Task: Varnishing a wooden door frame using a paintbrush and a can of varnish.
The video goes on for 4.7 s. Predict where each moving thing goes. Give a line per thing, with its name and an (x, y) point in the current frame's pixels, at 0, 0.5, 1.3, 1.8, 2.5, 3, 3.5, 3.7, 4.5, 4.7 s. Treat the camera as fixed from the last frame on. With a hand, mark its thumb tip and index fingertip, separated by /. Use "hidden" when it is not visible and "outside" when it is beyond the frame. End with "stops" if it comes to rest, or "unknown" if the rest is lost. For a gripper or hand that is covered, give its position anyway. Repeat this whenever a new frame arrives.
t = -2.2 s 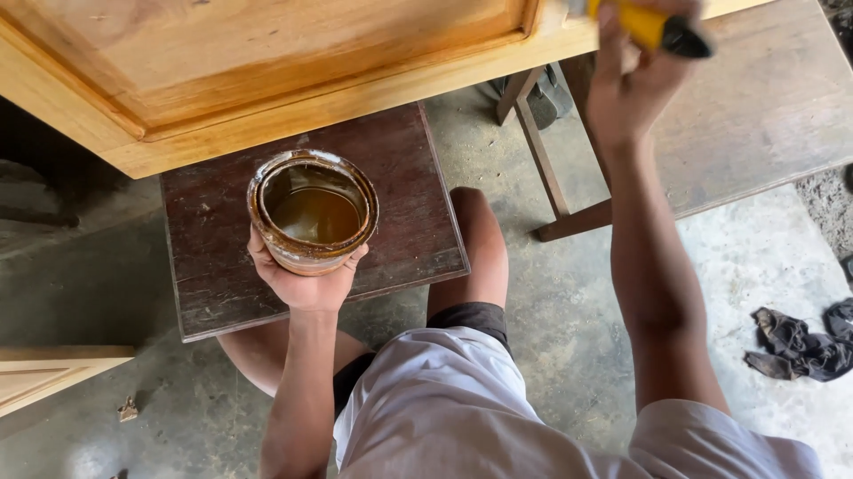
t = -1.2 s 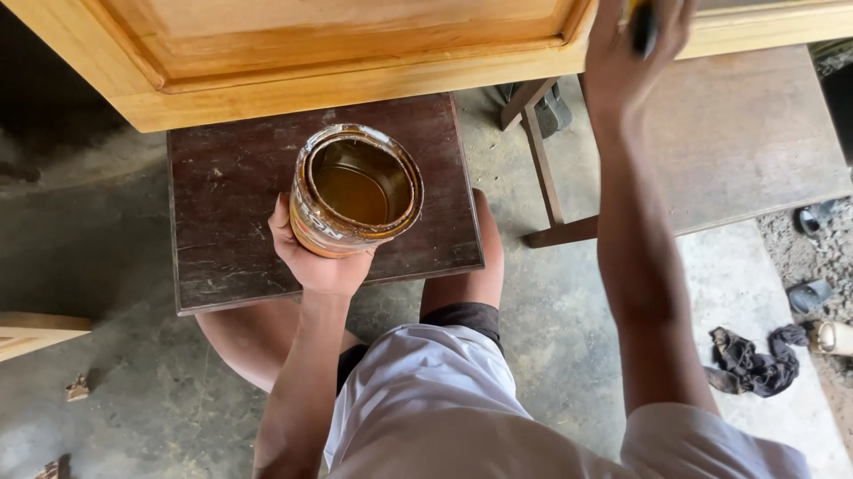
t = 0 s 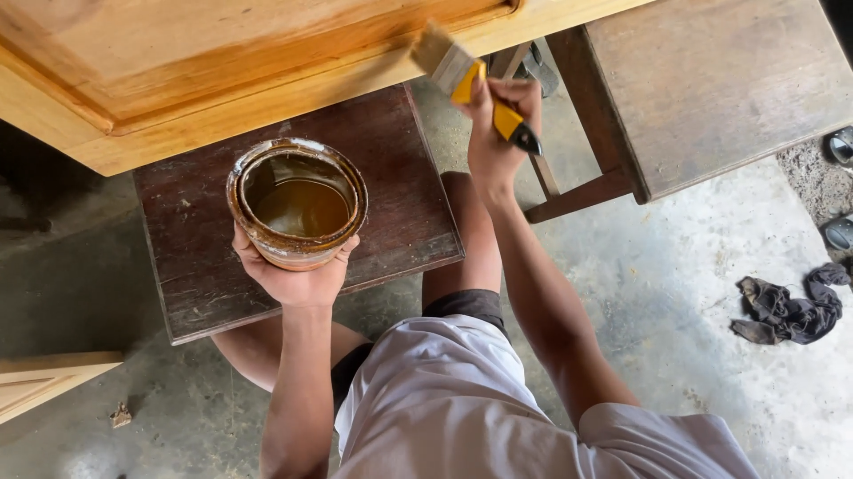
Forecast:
open orange varnish can: (297, 205) (304, 204) (304, 206) (227, 232) (228, 273) (239, 270) (232, 238) (218, 231) (210, 235) (201, 238)
yellow and black paintbrush: (475, 88) (498, 89) (513, 65) (430, 86) (170, 273) (195, 255) (232, 209) (286, 174) (491, 38) (229, 122)
left hand: (244, 222)/(282, 181) (245, 223)/(280, 180) (240, 227)/(286, 189) (152, 265)/(198, 213) (141, 290)/(143, 226) (149, 290)/(155, 220) (160, 271)/(173, 217) (145, 270)/(182, 211) (143, 277)/(187, 221) (137, 286)/(179, 226)
right hand: (487, 83)/(496, 92) (496, 92)/(491, 84) (490, 87)/(483, 85) (448, 84)/(475, 66) (175, 303)/(148, 263) (186, 278)/(182, 247) (226, 204)/(233, 183) (317, 153)/(318, 153) (476, 41)/(487, 34) (245, 157)/(227, 133)

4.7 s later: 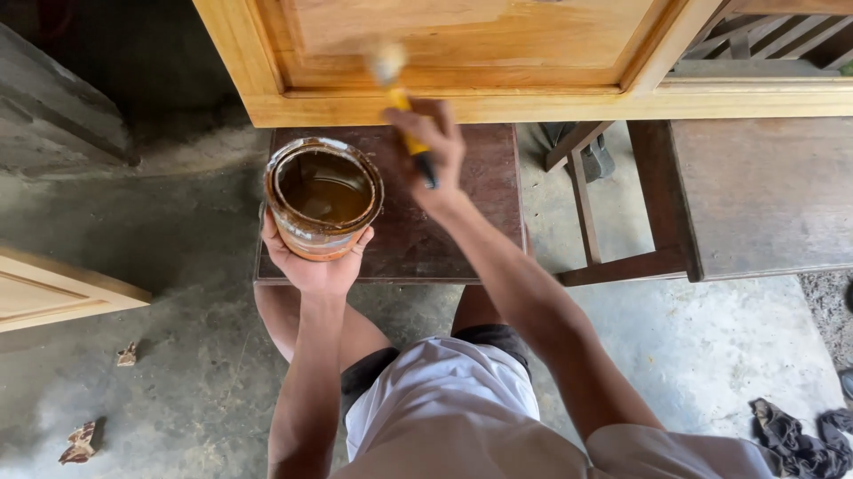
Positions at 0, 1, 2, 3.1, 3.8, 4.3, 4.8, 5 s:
yellow and black paintbrush: (404, 112) (558, 107) (585, 114) (635, 79) (577, 58) (598, 64) (650, 94) (658, 52)
left hand: (263, 221)/(308, 185) (270, 223)/(310, 189) (291, 224)/(338, 176) (294, 221)/(339, 175) (296, 219)/(339, 175) stops
right hand: (403, 141)/(397, 120) (547, 122)/(542, 113) (574, 119)/(570, 120) (602, 89)/(599, 88) (576, 75)/(571, 73) (569, 87)/(571, 82) (623, 100)/(619, 104) (639, 53)/(637, 54)

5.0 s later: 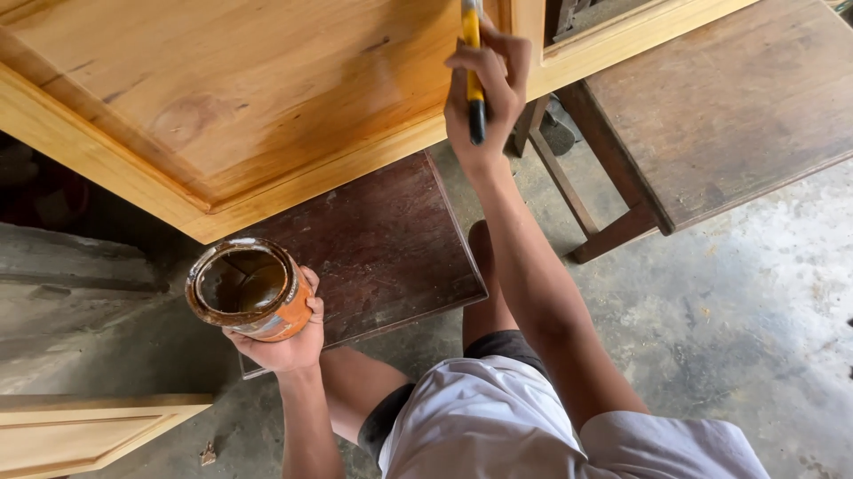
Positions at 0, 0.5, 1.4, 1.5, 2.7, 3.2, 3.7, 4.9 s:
yellow and black paintbrush: (472, 48) (407, 27) outside outside hidden hidden (507, 29) (503, 89)
right hand: (460, 54)/(448, 61) (412, 49)/(398, 54) (414, 3)/outside outside/(385, 2) unknown

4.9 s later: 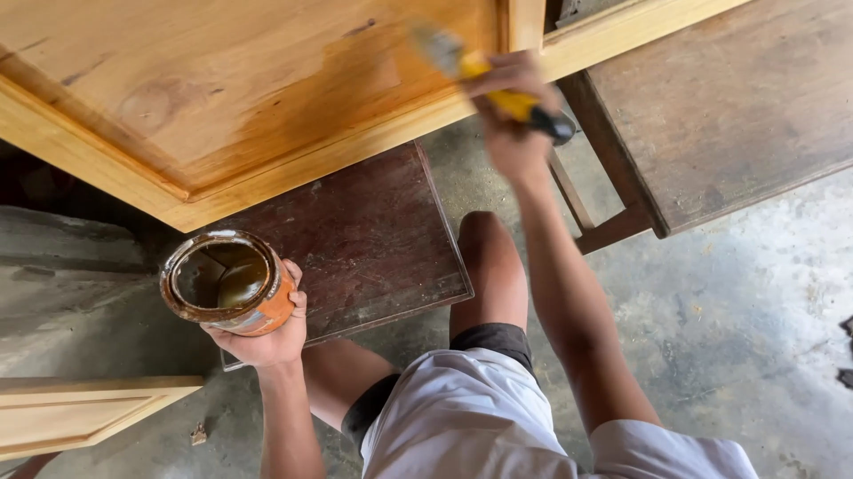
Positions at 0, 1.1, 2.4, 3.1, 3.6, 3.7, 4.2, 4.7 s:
open orange varnish can: (228, 283) (221, 288) (238, 323) (240, 291) (203, 296) (207, 295) (218, 296) (220, 295)
yellow and black paintbrush: (490, 82) hidden (188, 315) (250, 248) (167, 183) (172, 178) (222, 192) (183, 198)
left hand: (207, 318)/(245, 254) (193, 317)/(233, 265) (177, 334)/(190, 281) (197, 318)/(195, 282) (158, 336)/(188, 287) (162, 333)/(189, 286) (175, 330)/(186, 292) (176, 331)/(185, 293)

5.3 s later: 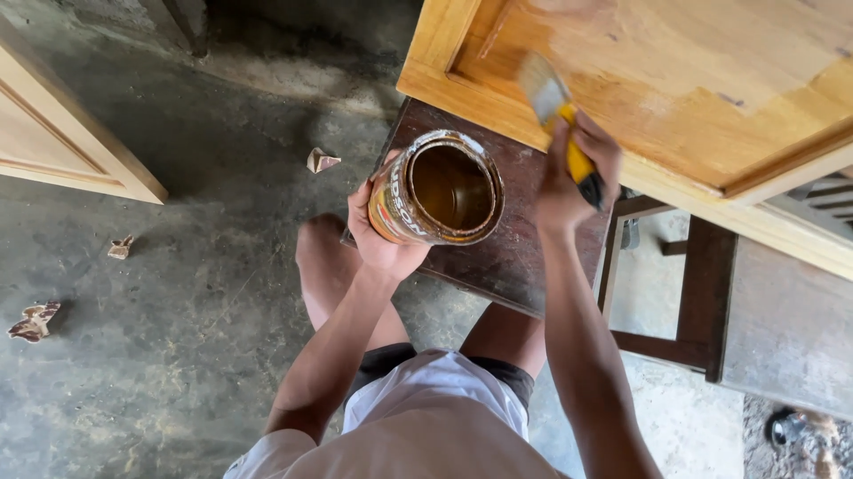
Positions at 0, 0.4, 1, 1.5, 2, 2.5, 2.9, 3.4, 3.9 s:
open orange varnish can: (436, 189) (437, 185) (436, 189) (443, 197) (434, 179) (435, 185) (434, 190) (432, 197) (356, 207)
yellow and black paintbrush: (562, 129) (606, 81) (600, 19) (677, 4) outside outside outside outside (485, 110)
left hand: (368, 180)/(403, 156) (371, 177)/(406, 152) (370, 178)/(405, 154) (372, 182)/(409, 156) (370, 174)/(403, 150) (369, 176)/(401, 153) (368, 179)/(401, 155) (360, 188)/(393, 161) (285, 219)/(316, 177)
right hand: (557, 126)/(575, 132) (604, 78)/(620, 85) (614, 22)/(636, 33) (675, 3)/(690, 12) outside outside outside outside (467, 152)/(479, 157)

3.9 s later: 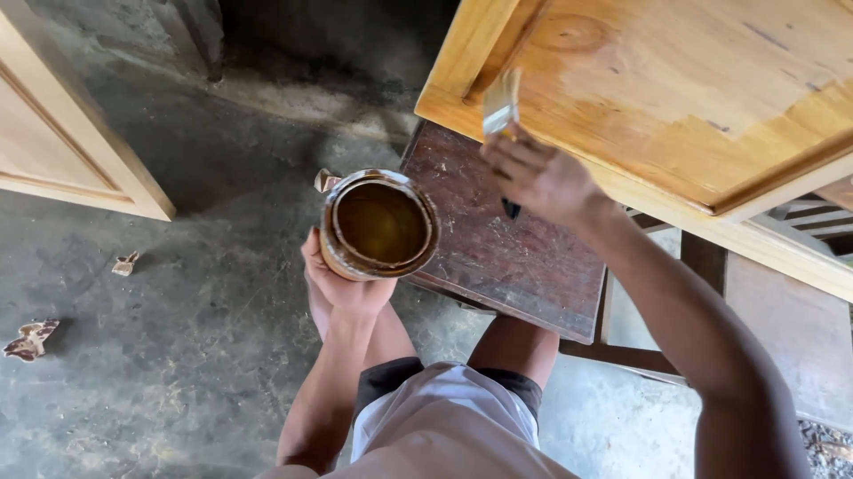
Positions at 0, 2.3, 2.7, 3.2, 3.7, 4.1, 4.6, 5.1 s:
open orange varnish can: (378, 225) (425, 205) (478, 210) (511, 241) (511, 248) (492, 215) stops
yellow and black paintbrush: (504, 138) hidden (687, 239) (623, 246) (577, 242) (602, 212) (777, 91) outside
left hand: (311, 235)/(341, 196) (363, 203)/(399, 175) (424, 199)/(460, 185) (457, 213)/(489, 190) (461, 218)/(492, 189) (438, 201)/(469, 183) (444, 200)/(487, 191) (446, 200)/(484, 188)
right hand: (487, 175)/(497, 180) (843, 95)/outside (739, 218)/(726, 228) (629, 259)/(662, 234) (562, 253)/(581, 231) (659, 212)/(644, 202) (761, 85)/(801, 92) outside

